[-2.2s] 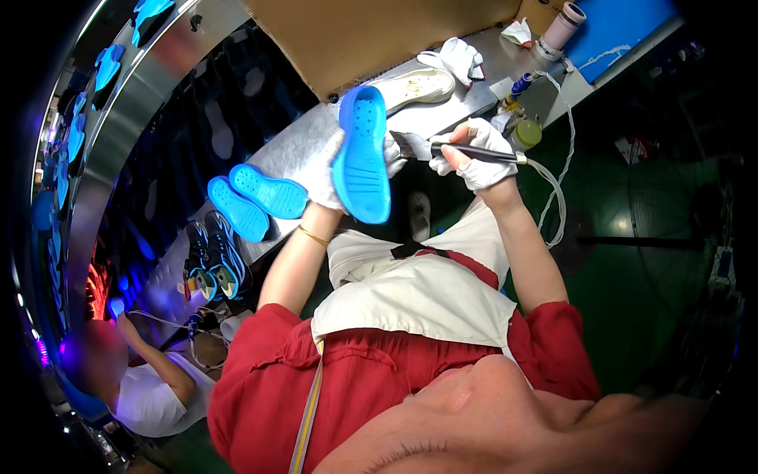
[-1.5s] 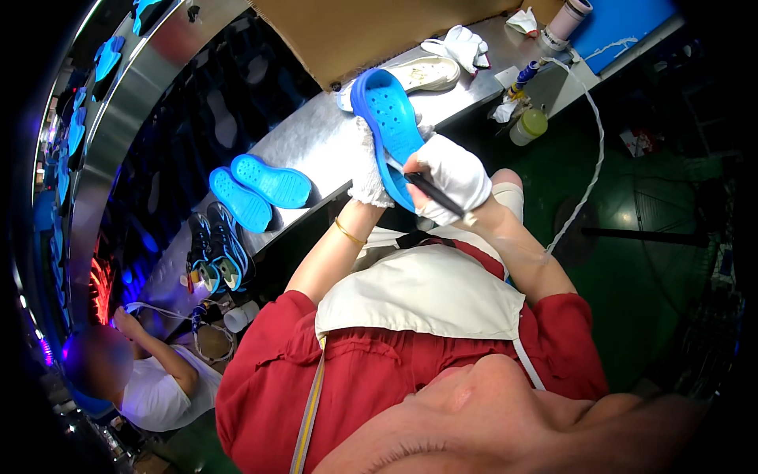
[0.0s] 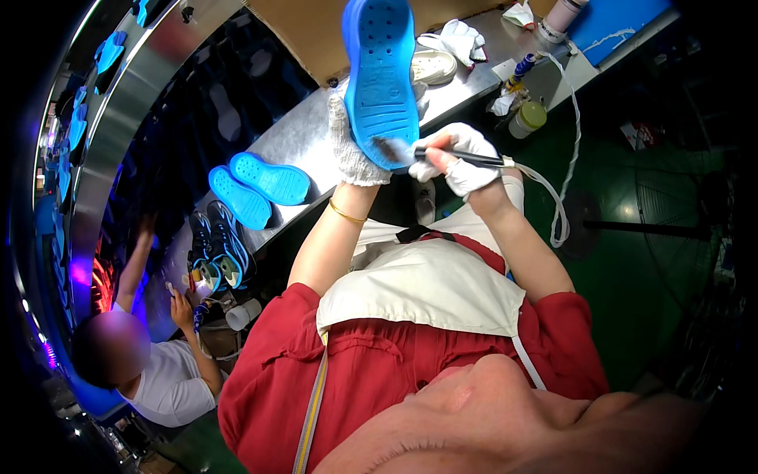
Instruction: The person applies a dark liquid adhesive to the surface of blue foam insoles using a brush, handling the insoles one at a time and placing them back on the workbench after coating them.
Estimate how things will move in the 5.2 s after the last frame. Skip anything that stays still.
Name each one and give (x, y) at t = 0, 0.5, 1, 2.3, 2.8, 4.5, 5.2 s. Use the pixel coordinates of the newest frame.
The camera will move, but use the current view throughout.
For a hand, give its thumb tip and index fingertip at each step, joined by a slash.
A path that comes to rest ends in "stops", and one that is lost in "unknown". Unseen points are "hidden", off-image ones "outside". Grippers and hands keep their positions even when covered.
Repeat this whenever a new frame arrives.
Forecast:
black-handled glue brush with hose: (441, 155) (442, 183) (432, 170) (518, 78) (476, 132) (452, 137) (403, 140)
blue foam insole: (381, 81) (382, 79) (405, 79) (434, 109) (393, 94) hidden hidden
blue foam insole: (142, 9) (142, 9) (142, 9) (142, 9) (142, 9) (134, 47) (356, 207)
left hand: (326, 102)/(384, 72) (322, 84)/(385, 63) (353, 61)/(412, 66) (396, 71)/(448, 87) (347, 83)/(395, 73) unknown
right hand: (428, 156)/(427, 152) (426, 189)/(428, 184) (422, 172)/(426, 166) (502, 76)/(502, 73) (462, 132)/(462, 128) (431, 141)/(444, 124) (383, 147)/(388, 138)

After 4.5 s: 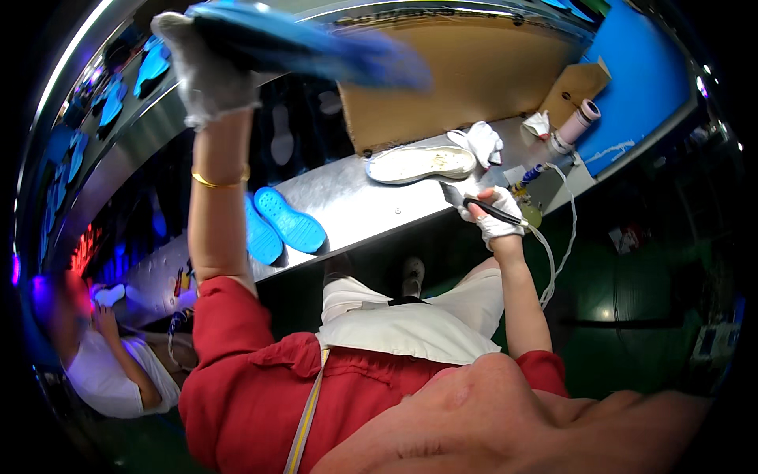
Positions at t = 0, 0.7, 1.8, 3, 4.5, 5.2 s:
black-handled glue brush with hose: (481, 205) (453, 200) (458, 244) (467, 213) (473, 209) (482, 201)
blue foam insole: (306, 50) (400, 241) (421, 238) (414, 157) (444, 174) (439, 179)
left hand: (182, 33)/(214, 17) (361, 181)/(422, 190) (396, 207)/(432, 221) (370, 160)/(442, 145) (437, 141)/(455, 159) (432, 143)/(453, 160)
right hand: (468, 205)/(477, 196) (439, 201)/(444, 196) (445, 245)/(451, 240) (466, 217)/(468, 208) (473, 203)/(469, 202) (472, 206)/(478, 202)

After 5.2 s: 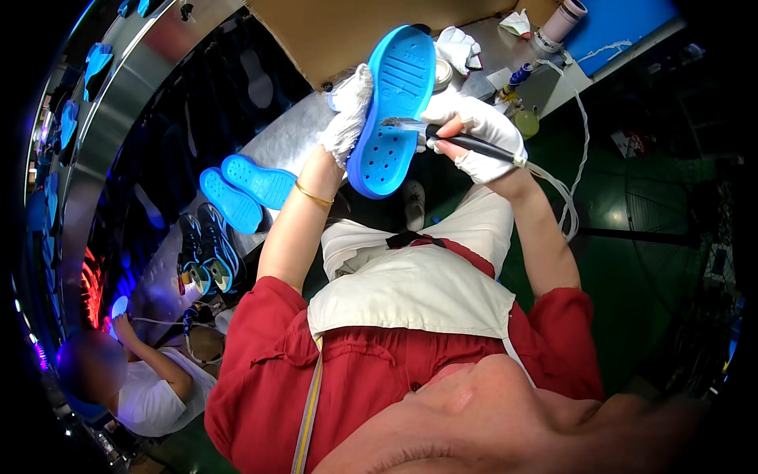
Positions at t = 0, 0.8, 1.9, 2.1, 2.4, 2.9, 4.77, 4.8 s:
black-handled glue brush with hose: (450, 136) (453, 114) (454, 148) (459, 134) (452, 150) (442, 149) (452, 144) (454, 145)
blue foam insole: (392, 113) (389, 116) (407, 156) (406, 149) (401, 140) (397, 109) (435, 106) (439, 108)
left hand: (362, 68)/(407, 82) (368, 76)/(397, 87) (376, 129)/(414, 123) (371, 122)/(411, 115) (363, 113)/(406, 105) (347, 119)/(396, 99) (405, 72)/(426, 85) (407, 74)/(427, 87)
right hand: (437, 147)/(444, 140) (445, 137)/(446, 132) (438, 147)/(447, 134) (443, 139)/(452, 131) (431, 157)/(441, 147) (425, 156)/(432, 144) (449, 163)/(451, 154) (446, 163)/(449, 155)

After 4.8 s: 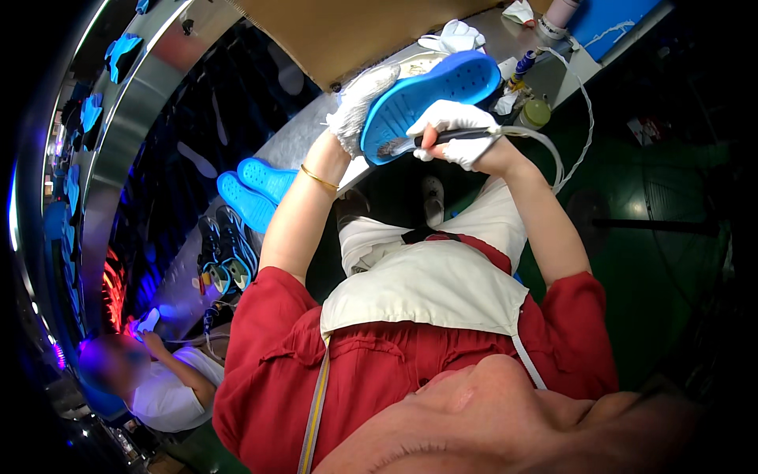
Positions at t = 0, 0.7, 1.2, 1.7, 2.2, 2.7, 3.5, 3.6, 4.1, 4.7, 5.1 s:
black-handled glue brush with hose: (438, 137) (450, 130) (439, 159) (496, 101) (486, 98) (502, 86) (490, 113) (499, 95) (500, 86) (482, 66) (410, 77)
blue foam insole: (426, 102) (411, 96) (393, 115) (393, 108) (403, 97) (394, 105) (392, 103) (394, 106) (393, 116) (414, 138) (404, 138)
left hand: (389, 71)/(413, 82) (363, 82)/(419, 81) (345, 107)/(397, 98) (376, 131)/(378, 112) (399, 144)/(382, 101) (373, 126)/(378, 108) (372, 129)/(372, 107) (374, 129)/(372, 108) (368, 130)/(382, 119) (389, 146)/(407, 147) (400, 147)/(396, 124)
right hand: (432, 156)/(433, 147) (444, 134)/(443, 126) (436, 152)/(435, 150) (475, 98)/(483, 93) (469, 86)/(477, 91) (491, 73)/(494, 78) (486, 97)/(488, 103) (491, 81)/(495, 87) (515, 68)/(512, 72) (497, 57)/(493, 56) (446, 57)/(426, 52)

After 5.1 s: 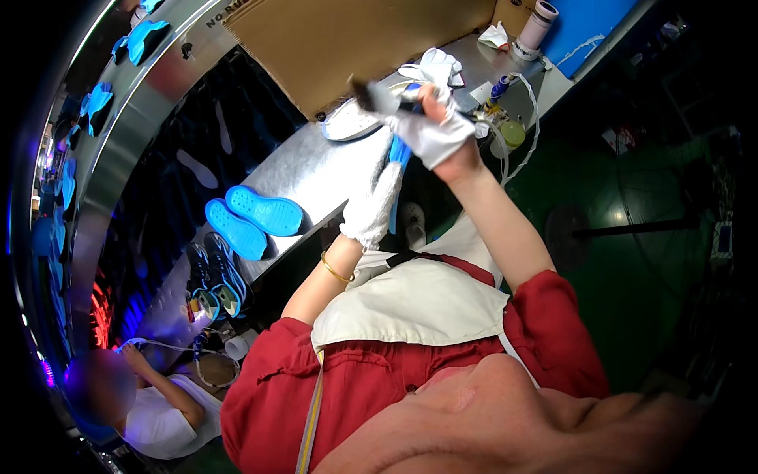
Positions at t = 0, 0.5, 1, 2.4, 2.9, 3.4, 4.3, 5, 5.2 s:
black-handled glue brush with hose: (409, 107) (443, 79) (460, 93) (428, 131) (406, 219) (506, 144) (479, 141) (397, 158) (375, 173)
blue foam insole: (398, 160) (402, 148) (392, 167) (367, 156) (343, 142) outside hidden hidden hidden
blue foam insole: (144, 38) (144, 38) (144, 38) (144, 38) (144, 38) (144, 38) (163, 35) (368, 211) (373, 203)
left hand: (395, 167)/(391, 147) (391, 167)/(391, 153) (356, 163)/(400, 166) (327, 150)/(390, 147) (303, 140)/(352, 120) unknown
right hand: (439, 90)/(422, 86) (456, 71)/(420, 54) (488, 91)/(470, 84) (432, 127)/(432, 119) (401, 220)/(403, 205) (491, 143)/(500, 125) (470, 140)/(475, 133) (383, 161)/(391, 152) (362, 174)/(367, 164)

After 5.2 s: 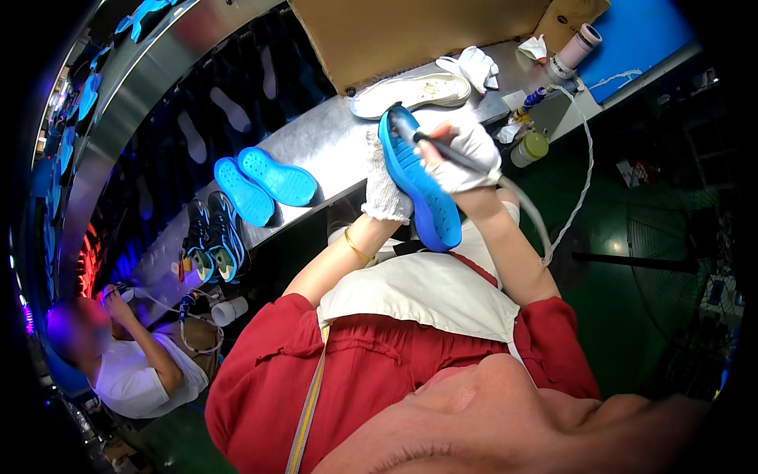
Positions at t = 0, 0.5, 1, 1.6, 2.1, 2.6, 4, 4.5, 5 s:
black-handled glue brush with hose: (441, 147) (456, 159) (474, 173) (472, 147) (465, 154) (472, 151) (500, 127) (488, 144) (472, 163)
blue foam insole: (417, 180) (413, 173) (433, 176) (398, 105) (385, 83) (442, 92) (422, 129) (440, 142) (418, 116)
left hand: (360, 134)/(404, 124) (363, 118)/(406, 115) (405, 148)/(444, 159) (387, 103)/(423, 91) (331, 96)/(422, 62) (411, 81)/(455, 86) (406, 107)/(439, 107) (411, 108)/(450, 115) (383, 92)/(427, 85)
right hand: (426, 146)/(435, 136) (441, 161)/(447, 153) (466, 174)/(469, 168) (460, 154)/(460, 146) (465, 152)/(464, 145) (466, 156)/(464, 148) (492, 127)/(498, 115) (472, 143)/(480, 130) (461, 167)/(465, 151)

